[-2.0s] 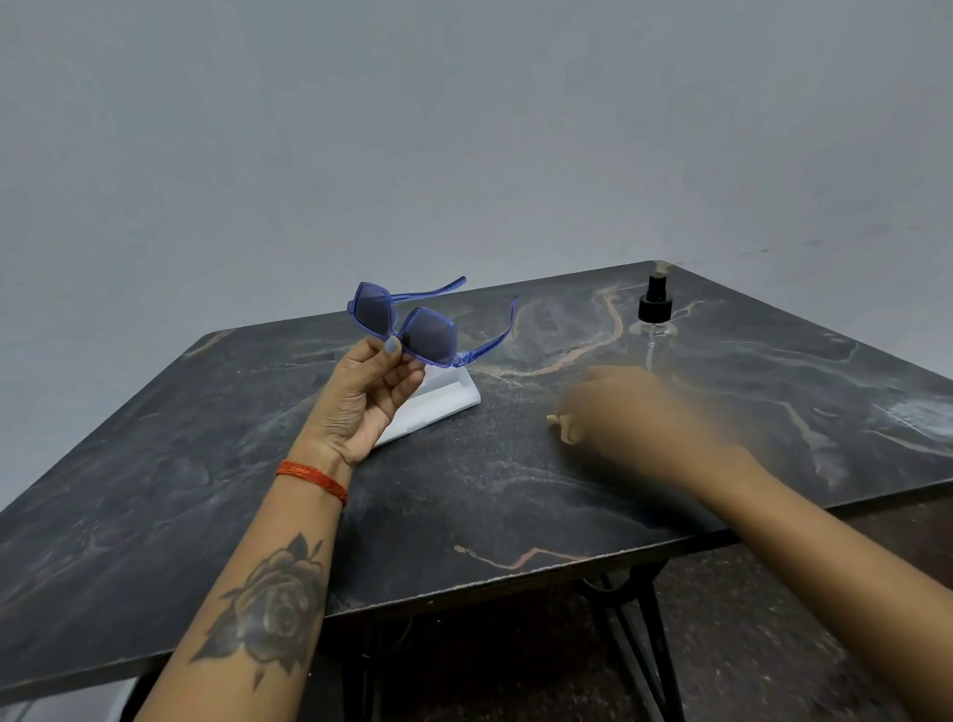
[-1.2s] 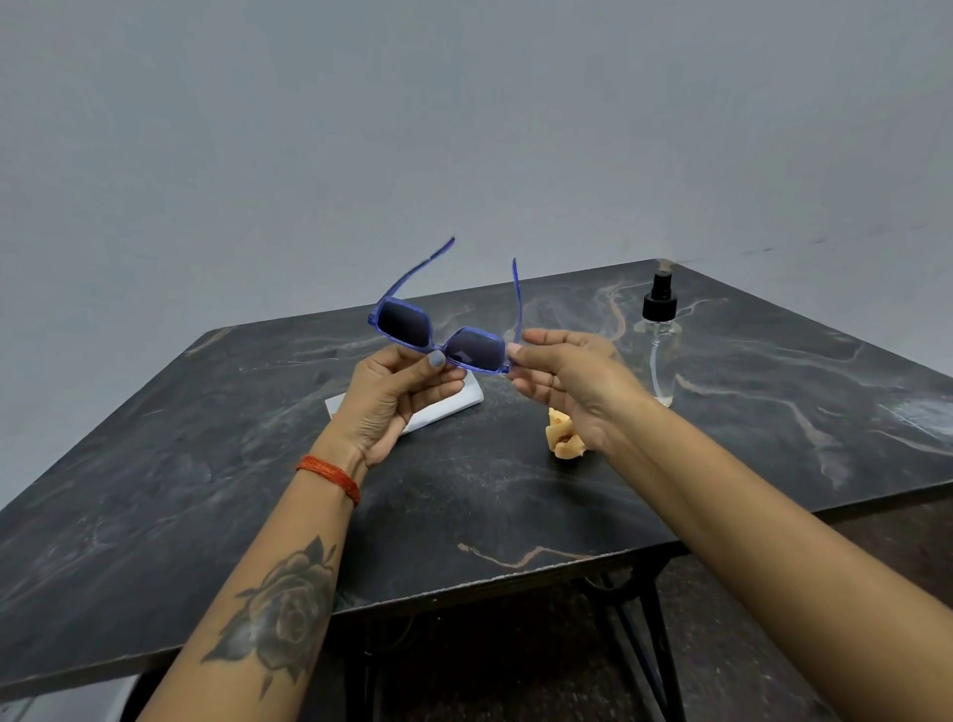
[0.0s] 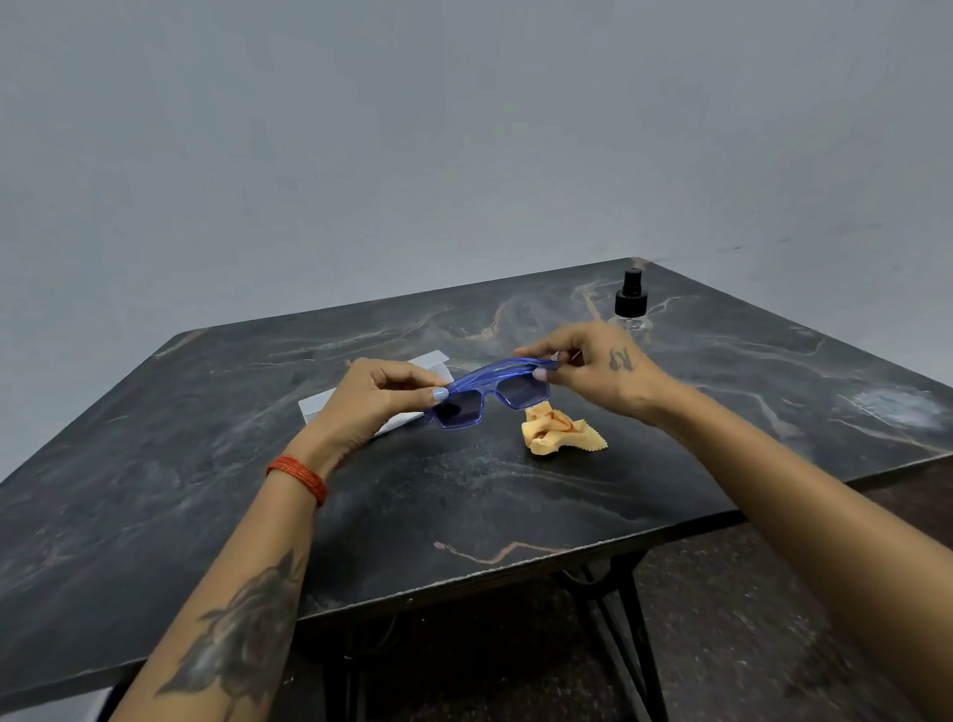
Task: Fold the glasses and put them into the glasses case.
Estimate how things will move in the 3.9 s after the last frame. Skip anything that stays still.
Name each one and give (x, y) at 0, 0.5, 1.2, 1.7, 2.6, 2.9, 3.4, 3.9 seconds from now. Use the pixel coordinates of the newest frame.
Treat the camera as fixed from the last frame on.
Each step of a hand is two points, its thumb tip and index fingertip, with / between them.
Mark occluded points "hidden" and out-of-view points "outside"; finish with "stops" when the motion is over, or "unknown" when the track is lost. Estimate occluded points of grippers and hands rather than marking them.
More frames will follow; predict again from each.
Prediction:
blue sunglasses: (490, 390) (511, 363) (531, 399) (539, 404) hidden hidden (537, 430) (537, 430)
yellow cleaning cloth: (558, 430) (558, 430) (558, 430) (558, 430) (527, 444) (513, 455) (510, 476) (510, 457)
left hand: (443, 398)/(451, 392) (464, 385)/(471, 377) (471, 439)/(476, 429) (495, 426)/(493, 413) (505, 403)/(506, 411) (479, 440)/(479, 401) (494, 433)/(470, 380) (461, 416)/(455, 399)
right hand: (534, 370)/(509, 360) (554, 361)/(539, 352) (561, 395)/(554, 392) (568, 385)/(558, 380) (525, 407)/(524, 404) (513, 419)/(515, 411) (502, 438)/(485, 425) (498, 436)/(493, 422)

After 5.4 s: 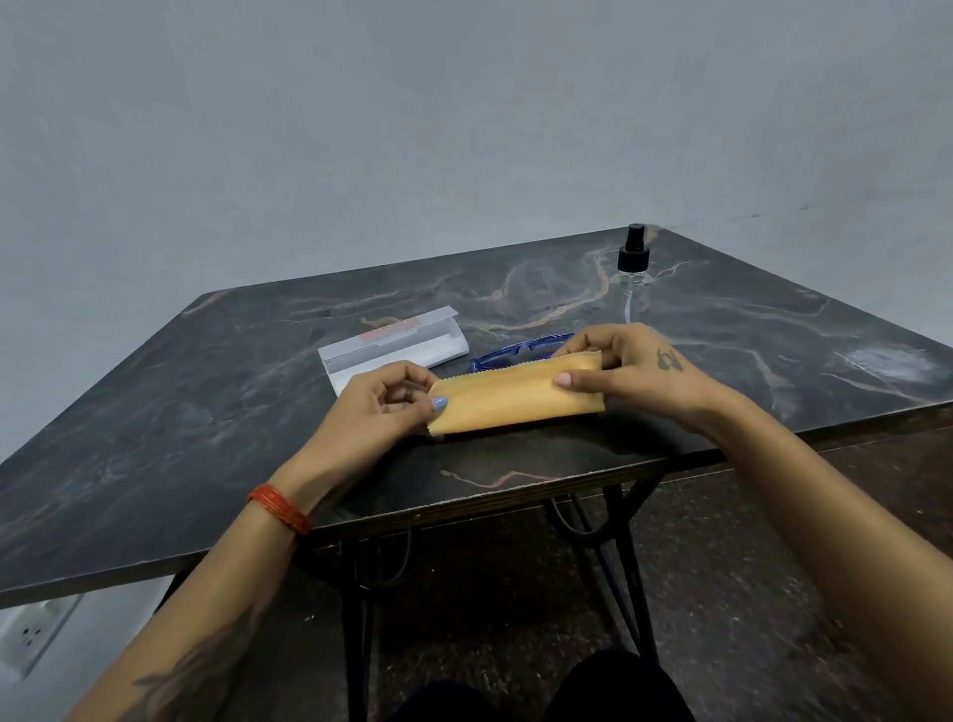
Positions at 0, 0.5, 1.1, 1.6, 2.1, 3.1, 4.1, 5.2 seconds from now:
yellow cleaning cloth: (515, 395) (519, 421) (518, 429) (515, 412) (515, 414) (395, 355) (388, 345) (382, 364)
left hand: (446, 406)/(445, 396) (460, 429)/(456, 434) (479, 450)/(481, 447) (463, 417)/(461, 423) (462, 424)/(453, 423) (336, 367)/(337, 362) (335, 365)/(338, 359) (349, 372)/(346, 355)
right hand: (554, 379)/(554, 371) (557, 416)/(597, 424) (560, 442)/(559, 421) (559, 394)/(563, 398) (561, 411)/(560, 404) (445, 338)/(443, 328) (430, 322)/(442, 317) (427, 346)/(422, 350)

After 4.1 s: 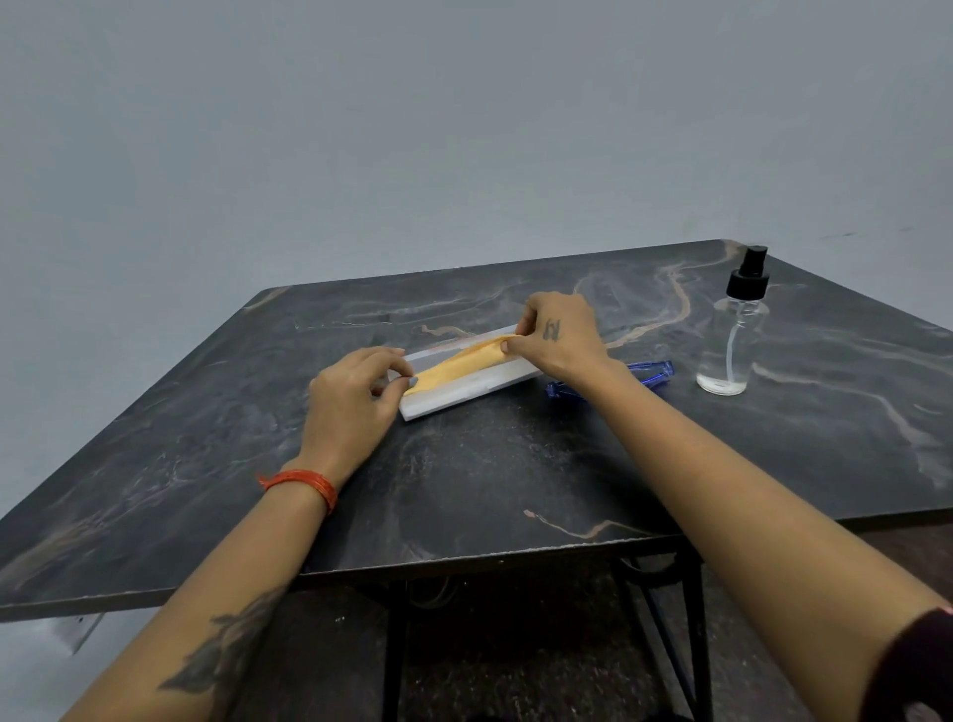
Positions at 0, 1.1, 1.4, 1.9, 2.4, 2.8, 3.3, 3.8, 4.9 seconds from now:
blue sunglasses: (616, 377) (616, 377) (616, 377) (616, 377) (616, 377) (601, 390) (604, 377) (559, 294) (485, 347)
yellow cleaning cloth: (460, 365) (461, 389) (469, 384) (470, 386) (494, 384) stops
translucent plastic glasses case: (465, 372) (463, 380) (471, 376) (473, 368) stops
left hand: (404, 382)/(408, 376) (419, 391)/(417, 374) (410, 386)/(414, 378) (389, 369)/(409, 343) (399, 361)/(418, 345) (410, 366)/(426, 350) (425, 371)/(427, 349) stops
right hand: (503, 342)/(517, 337) (506, 371)/(499, 374) (493, 400)/(469, 385) (494, 405)/(472, 391) (604, 375)/(581, 369) (620, 396)/(593, 383) (604, 407)/(606, 371) (572, 289)/(574, 283) (528, 328)/(522, 305)

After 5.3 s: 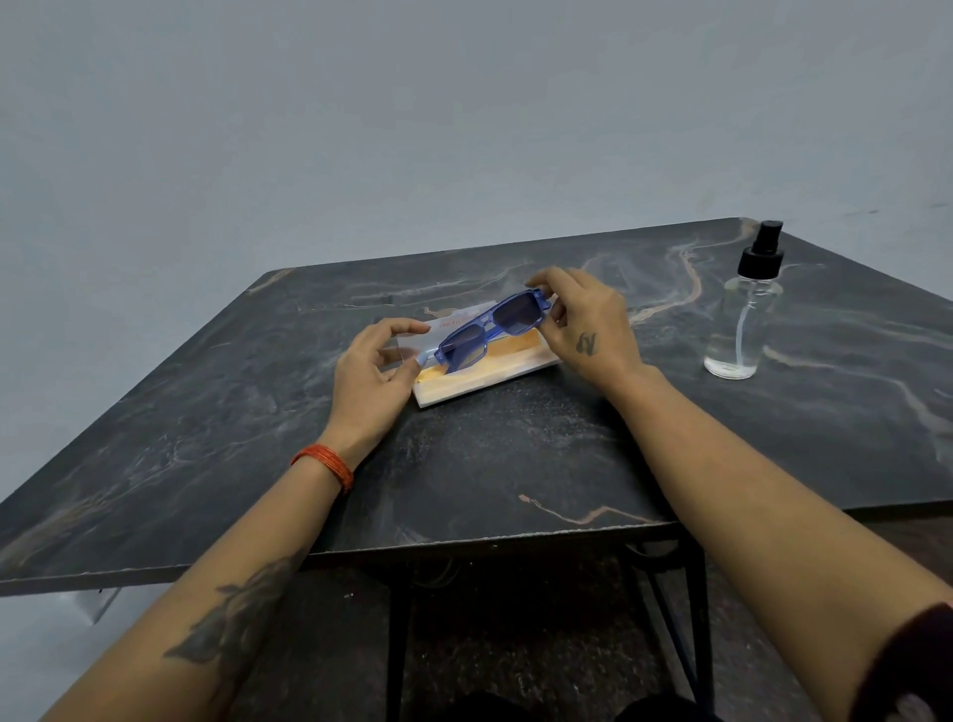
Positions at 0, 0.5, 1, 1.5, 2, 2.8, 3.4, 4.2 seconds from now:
blue sunglasses: (491, 329) (485, 334) (489, 342) (489, 354) (490, 357) (494, 368) (492, 369) (549, 373)
yellow cleaning cloth: (487, 363) (487, 363) (487, 363) (487, 363) (487, 363) (498, 385) (495, 387) (556, 390)
translucent plastic glasses case: (481, 353) (484, 352) (488, 356) (486, 352) (488, 360) (490, 365) (488, 365) (548, 363)
left hand: (426, 355)/(427, 328) (424, 355)/(426, 326) (427, 358)/(429, 326) (423, 354)/(435, 328) (445, 364)/(422, 339) (450, 378)/(456, 354) (461, 383)/(459, 356) (505, 391)/(501, 342)
right hand: (539, 312)/(533, 289) (548, 312)/(530, 290) (536, 311)/(529, 298) (539, 327)/(523, 331) (521, 298)/(524, 296) (518, 329)/(531, 312) (520, 331)/(532, 315) (582, 365)/(595, 323)

